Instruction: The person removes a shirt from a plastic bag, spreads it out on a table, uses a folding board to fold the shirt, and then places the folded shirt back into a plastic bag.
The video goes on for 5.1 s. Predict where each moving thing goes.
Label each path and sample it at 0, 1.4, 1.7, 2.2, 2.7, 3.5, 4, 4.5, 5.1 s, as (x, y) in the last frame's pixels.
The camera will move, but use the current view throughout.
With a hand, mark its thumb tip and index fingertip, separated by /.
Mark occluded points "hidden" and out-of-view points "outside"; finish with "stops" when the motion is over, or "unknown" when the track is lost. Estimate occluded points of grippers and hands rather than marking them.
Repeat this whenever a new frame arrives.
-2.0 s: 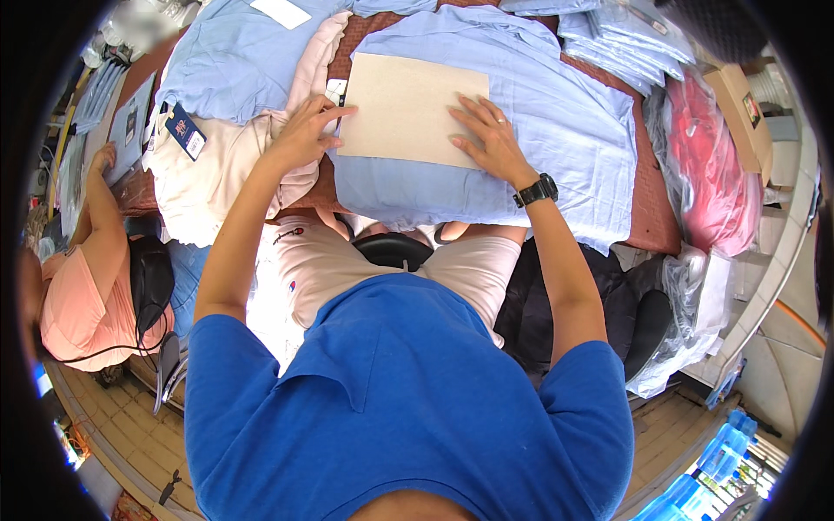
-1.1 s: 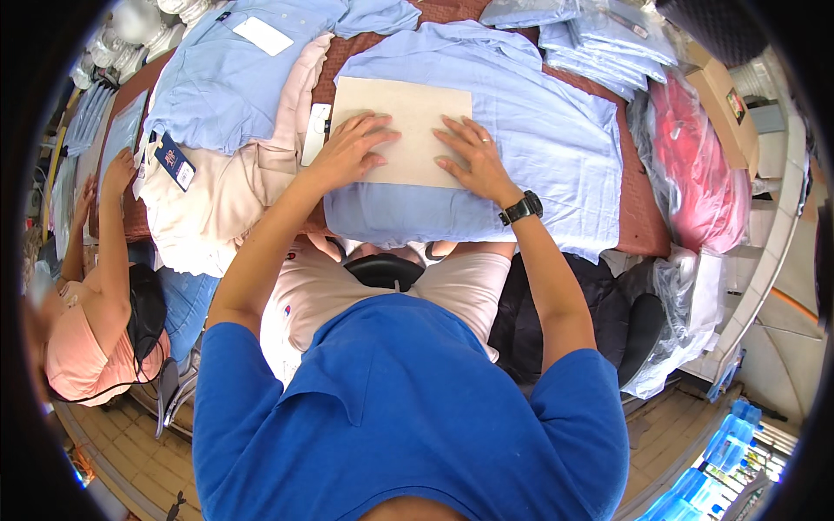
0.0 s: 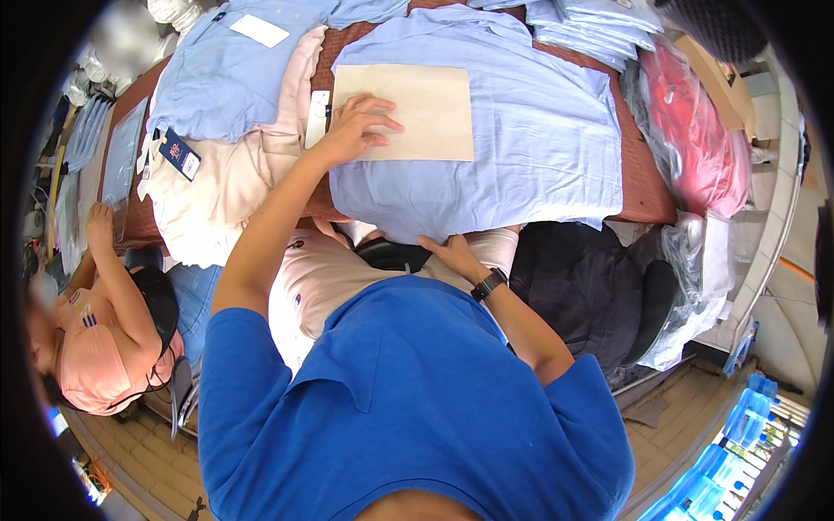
light blue shirt: (480, 124) (497, 108) (499, 108) (492, 109) (476, 105) (471, 100) (480, 102) stops
left hand: (381, 143)/(397, 130) (359, 125)/(364, 102) (360, 115)/(361, 101) (354, 116)/(356, 106) (357, 114)/(355, 108) (367, 114)/(363, 105) (362, 116)/(362, 106) (365, 114)/(364, 108) (384, 121)/(394, 83)
right hand: (419, 241)/(431, 223) (605, 212)/(608, 211) (620, 164)/(626, 163) (611, 157)/(618, 149) (589, 131)/(600, 120) (551, 53)/(543, 44) (561, 134)/(559, 126) (517, 116)/(517, 99) (450, 25)/outside

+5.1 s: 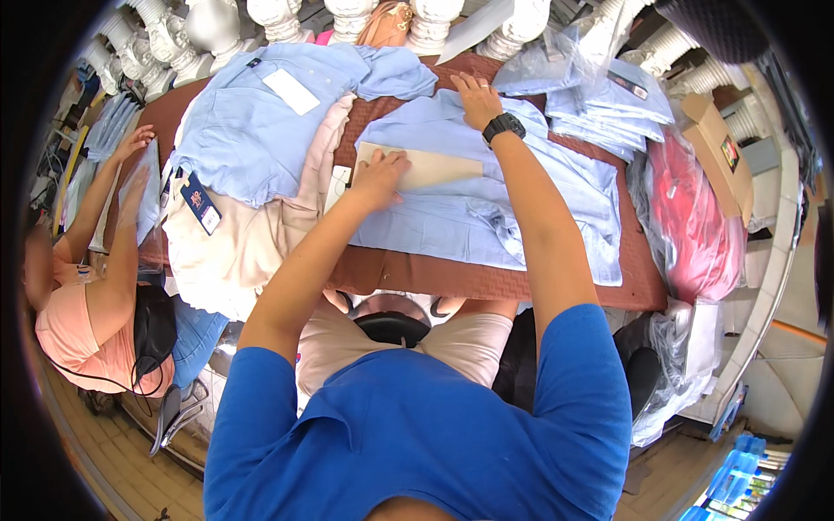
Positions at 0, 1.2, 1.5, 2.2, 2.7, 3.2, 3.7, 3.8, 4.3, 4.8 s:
light blue shirt: (485, 190) (482, 212) (482, 211) (482, 214) (491, 216) (486, 214) (487, 216) (492, 218) (485, 214) (487, 213)
left hand: (395, 202)/(409, 164) (391, 198)/(389, 146) (386, 194)/(391, 165) (376, 197)/(382, 166) (379, 196)/(386, 169) (373, 197)/(378, 182) (374, 199)/(376, 185) (377, 198)/(378, 185) (380, 193)/(378, 164) (380, 143)/(392, 132)
right hand: (468, 106)/(454, 79) (474, 243)/(470, 214) (588, 180)/(595, 178) (634, 151)/(628, 153) (616, 247)/(619, 246) (611, 206)/(618, 205) (617, 237)/(620, 234) (613, 259)/(616, 254) (506, 273)/(509, 255) (445, 168)/(444, 152)

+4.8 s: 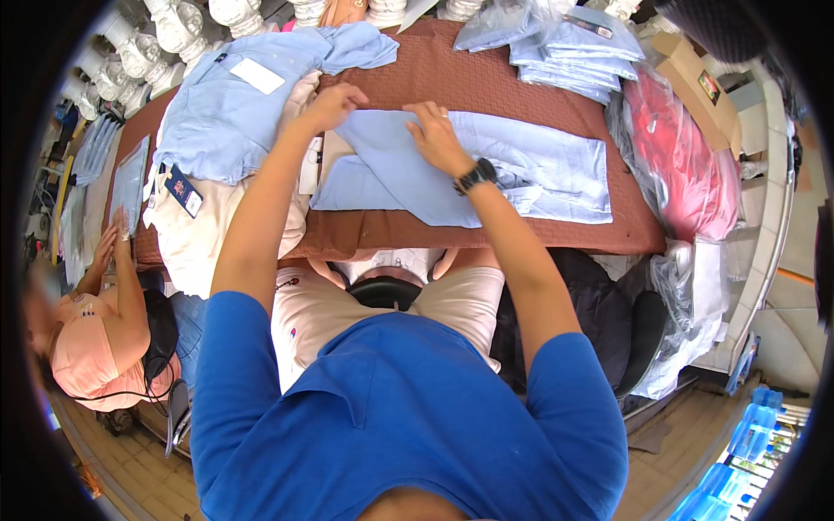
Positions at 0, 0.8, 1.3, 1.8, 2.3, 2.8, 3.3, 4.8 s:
left hand: (349, 113)/(359, 101) (346, 98)/(336, 94) (380, 115)/(381, 110) (394, 167)/(405, 161) (395, 155)/(396, 148) (393, 153)/(387, 152) (398, 147)/(400, 137) (545, 126)/(536, 124)
right hand: (412, 124)/(409, 109) (401, 120)/(402, 111) (409, 112)/(412, 101) (502, 222)/(503, 207) (554, 155)/(544, 172) (549, 143)/(555, 140) (517, 156)/(529, 138) (579, 166)/(583, 151)

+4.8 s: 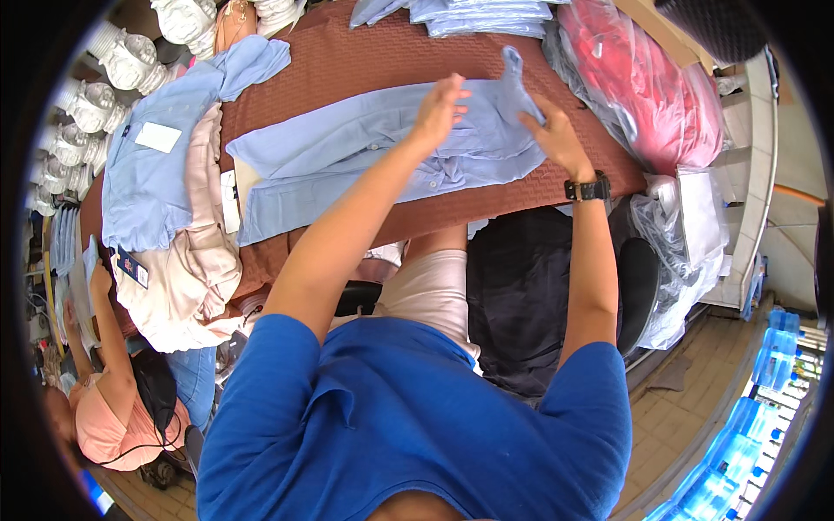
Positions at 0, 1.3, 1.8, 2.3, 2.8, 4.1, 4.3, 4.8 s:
light blue shirt: (391, 146) (373, 150) (362, 154) (318, 169) (305, 164) (297, 169) (305, 163) (298, 165)
left hand: (463, 82)/(459, 81) (447, 131)/(438, 99) (464, 120)/(451, 104) (350, 92)/(369, 97) (256, 159)/(265, 153) (234, 147)/(242, 143) (233, 150)/(227, 150) (249, 156)/(239, 157)
right hand: (517, 116)/(521, 97) (495, 111)/(507, 116) (482, 107)/(490, 103) (398, 110)/(394, 102) (381, 141)/(386, 132) (247, 220)/(239, 196) (256, 213)/(245, 193) (341, 135)/(347, 115)

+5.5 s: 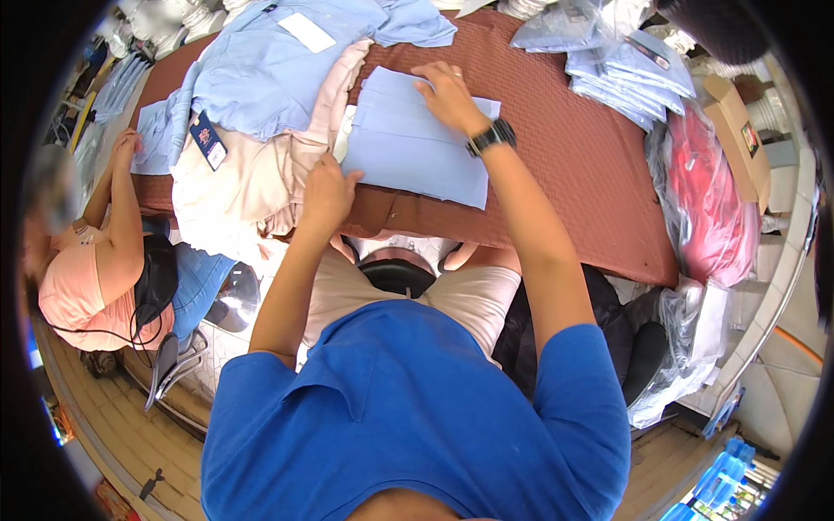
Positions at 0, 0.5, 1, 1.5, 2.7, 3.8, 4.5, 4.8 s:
light blue shirt: (420, 141) (423, 138) (505, 62) (497, 140) stops
left hand: (358, 169)/(334, 160) (364, 168)/(346, 163) (441, 20)/(441, 7) (423, 180)/(433, 173) (425, 155)/(420, 146) (476, 91)/(450, 85) (452, 75)/(450, 83) (458, 78)/(459, 87)
right hand: (417, 85)/(419, 69) (383, 91)/(389, 81) (571, 36)/(573, 29) (547, 215)/(538, 205) (532, 114)/(547, 108) (541, 158)/(546, 160) (546, 144)/(543, 147) (551, 132)/(544, 135)

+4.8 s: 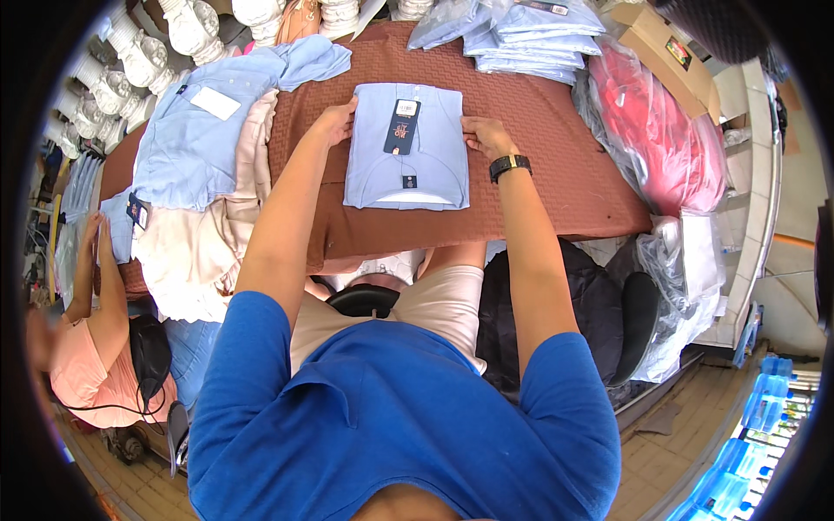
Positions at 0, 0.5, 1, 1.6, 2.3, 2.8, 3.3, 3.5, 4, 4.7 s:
left hand: (359, 99)/(365, 107) (347, 123)/(341, 127) (351, 152)/(348, 142) (353, 138)/(356, 140) (369, 118)/(355, 119) (353, 190)/(342, 194) (355, 194)/(338, 193) (356, 192)/(342, 191) (352, 182)/(334, 180) (360, 92)/(365, 97)
right hand: (462, 118)/(457, 123) (472, 139)/(470, 138) (456, 152)/(463, 151) (457, 152)/(460, 152) (453, 150)/(460, 150) (458, 188)/(467, 190) (453, 192)/(469, 194) (455, 189)/(468, 190) (465, 179)/(482, 168) (453, 113)/(463, 108)

